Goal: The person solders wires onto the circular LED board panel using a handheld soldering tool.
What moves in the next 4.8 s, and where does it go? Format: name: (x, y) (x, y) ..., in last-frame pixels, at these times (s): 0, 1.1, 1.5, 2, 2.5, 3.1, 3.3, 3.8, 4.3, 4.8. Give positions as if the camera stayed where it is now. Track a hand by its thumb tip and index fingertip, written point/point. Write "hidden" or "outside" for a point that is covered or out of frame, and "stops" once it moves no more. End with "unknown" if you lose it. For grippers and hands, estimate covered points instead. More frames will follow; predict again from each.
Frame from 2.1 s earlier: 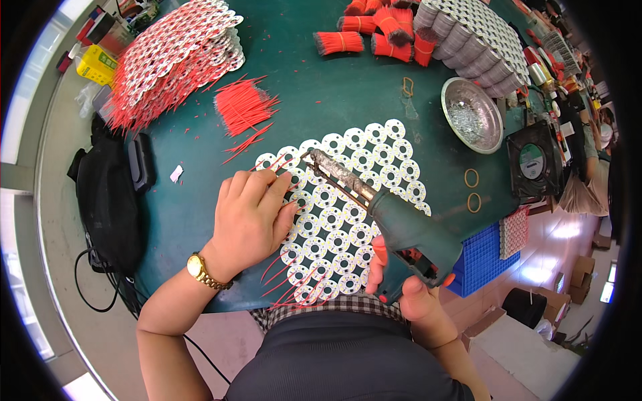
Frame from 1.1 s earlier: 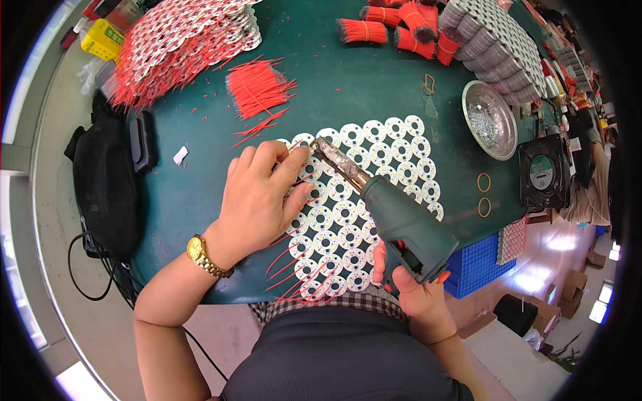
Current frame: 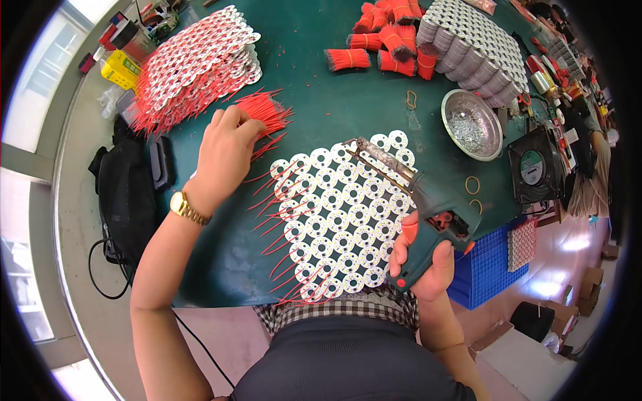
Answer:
green soldering gun: (429, 203) (424, 209) (419, 211) (412, 208) (415, 211) (436, 214) (427, 254) (407, 291) (406, 293) (399, 293)
small bunch of red wires: (266, 146) hidden hidden (257, 132) (260, 147) (294, 195) (296, 198) (298, 220) (296, 227) (295, 228)
left hand: (254, 132)/(260, 123) (258, 138)/(253, 132) (258, 136)/(254, 130) (256, 132)/(252, 126) (259, 149)/(253, 146) (290, 203)/(285, 204) (290, 203)/(283, 203) (300, 225)/(291, 227) (300, 230)/(290, 232) (298, 230)/(289, 233)
right hand: (452, 245)/(405, 222) (441, 253)/(397, 224) (436, 253)/(393, 227) (428, 250)/(386, 226) (429, 254)/(390, 227) (446, 263)/(402, 227) (425, 309)/(392, 256) (399, 334)/(383, 287) (392, 334)/(382, 308) (390, 333)/(383, 308)

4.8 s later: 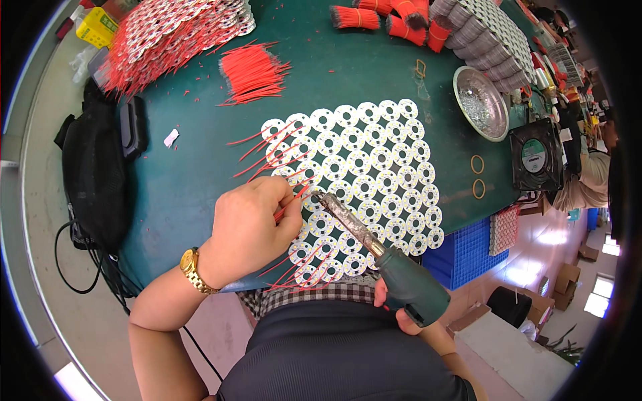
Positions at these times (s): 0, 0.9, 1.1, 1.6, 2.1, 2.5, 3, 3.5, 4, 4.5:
green soldering gun: (403, 275) (422, 272) (425, 279) (411, 280) (405, 286) (427, 282) (427, 287) (412, 294) stops
small bunch of red wires: (291, 200) (303, 193) (305, 196) (295, 212) (294, 213) (292, 207) (293, 219) (293, 227) stops
left hand: (293, 202)/(283, 206) (297, 202)/(288, 198) (299, 204)/(291, 204) (299, 211)/(288, 219) (297, 209)/(287, 216) (295, 207)/(286, 212) (294, 223)/(283, 224) (297, 230)/(286, 236) stops
right hand: (397, 319)/(382, 291) (406, 315)/(392, 268) (416, 320)/(393, 268) (400, 322)/(390, 276) (383, 323)/(388, 301) (407, 318)/(393, 277) (407, 295)/(397, 278) (381, 312)/(382, 298) (400, 328)/(385, 297) (391, 330)/(390, 312)

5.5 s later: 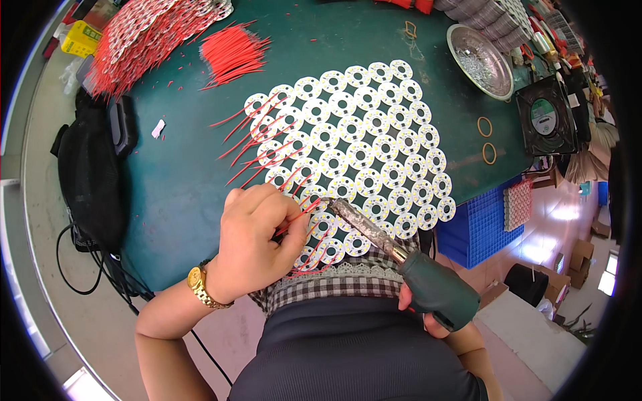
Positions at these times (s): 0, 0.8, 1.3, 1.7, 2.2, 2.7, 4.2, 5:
green soldering gun: (429, 280) (440, 276) (422, 271) (416, 274) (442, 258) (477, 145) (423, 134) (404, 138)
small bunch of red wires: (299, 215) (311, 212) (316, 209) (313, 209) (313, 206) (289, 90) (294, 98) (293, 95)
left hand: (296, 217)/(292, 226) (297, 223)/(301, 215) (294, 220)/(306, 203) (294, 216)/(304, 201) (292, 213)/(303, 200) (278, 100)/(273, 104) stops
right hand: (420, 322)/(403, 265) (428, 321)/(408, 274) (406, 320)/(397, 270) (391, 314)/(385, 286) (434, 309)/(404, 256) (499, 207)/(439, 164) (444, 194)/(399, 164) (424, 203)/(392, 177)

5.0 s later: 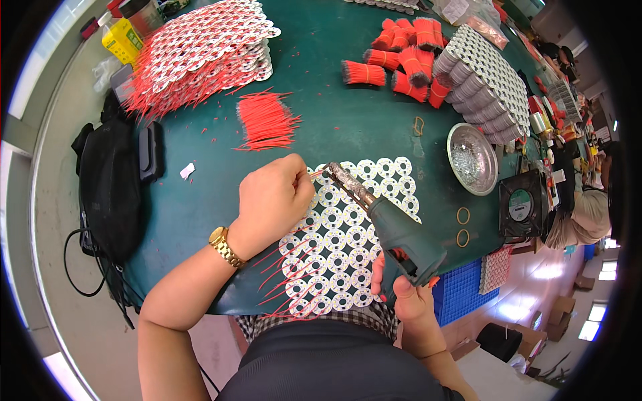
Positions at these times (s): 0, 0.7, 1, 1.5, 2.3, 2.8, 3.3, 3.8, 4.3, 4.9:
green soldering gun: (395, 229) (409, 224) (415, 227) (418, 228) (401, 236) (402, 234) (400, 233) (417, 234) (430, 229) (442, 236)
left hand: (304, 177)/(299, 179) (303, 177)/(300, 179) (302, 186)/(293, 187) (316, 180)/(307, 182) (310, 180)/(303, 184) (311, 180)/(304, 185) (311, 181)/(305, 185) (312, 183)/(307, 186) (275, 148)/(265, 145) (264, 149)/(267, 143)
right hand: (401, 282)/(381, 254) (413, 279)/(389, 242) (425, 272)/(388, 239) (426, 278)/(388, 239) (404, 289)/(385, 253) (406, 286)/(386, 255) (398, 286)/(386, 260) (422, 288)/(394, 253) (446, 272)/(398, 238) (449, 279)/(410, 240)

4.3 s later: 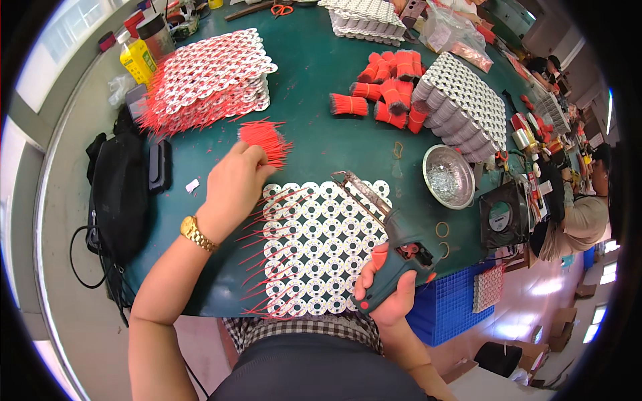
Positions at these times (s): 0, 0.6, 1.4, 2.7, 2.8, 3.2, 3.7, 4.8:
green soldering gun: (403, 239) (416, 246) (425, 234) (371, 251) (371, 251) (367, 256) (399, 252) (382, 259)
small bunch of red wires: hidden hidden (301, 182) (304, 190) (305, 191) (308, 190) (298, 183) (312, 195)
left hand: (268, 168)/(260, 165) (260, 169)/(262, 164) (292, 189)/(287, 189) (299, 197)/(292, 200) (298, 197)/(293, 200) (300, 197)/(294, 200) (287, 189)/(282, 187) (304, 201)/(299, 200)
right hand: (418, 276)/(376, 248) (424, 284)/(388, 251) (429, 276)/(392, 241) (375, 298)/(353, 273) (372, 298)/(353, 274) (362, 305)/(356, 278) (400, 299)/(373, 262) (382, 303)/(368, 276)

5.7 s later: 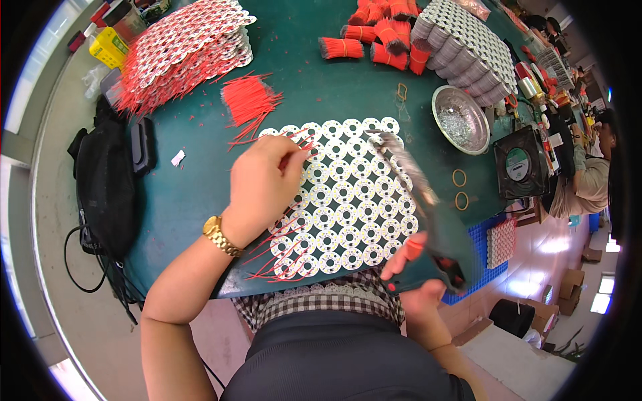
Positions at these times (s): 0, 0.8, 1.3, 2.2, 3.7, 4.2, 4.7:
green soldering gun: (443, 231) (411, 236) (408, 239) (397, 238) (408, 252) (405, 251) (401, 252)
small bunch of red wires: (306, 147) (308, 165) (309, 173) (312, 175) (316, 176) stops
left hand: (298, 156)/(294, 154) (298, 168)/(291, 172) (303, 174)/(291, 180) (301, 175)/(292, 182) (312, 177)/(298, 186) stops
right hand: (438, 289)/(409, 234) (400, 277)/(382, 241) (395, 279)/(378, 243) (386, 281)/(372, 256) (396, 295)/(380, 256) (391, 293)/(379, 261) (383, 299)/(378, 264)

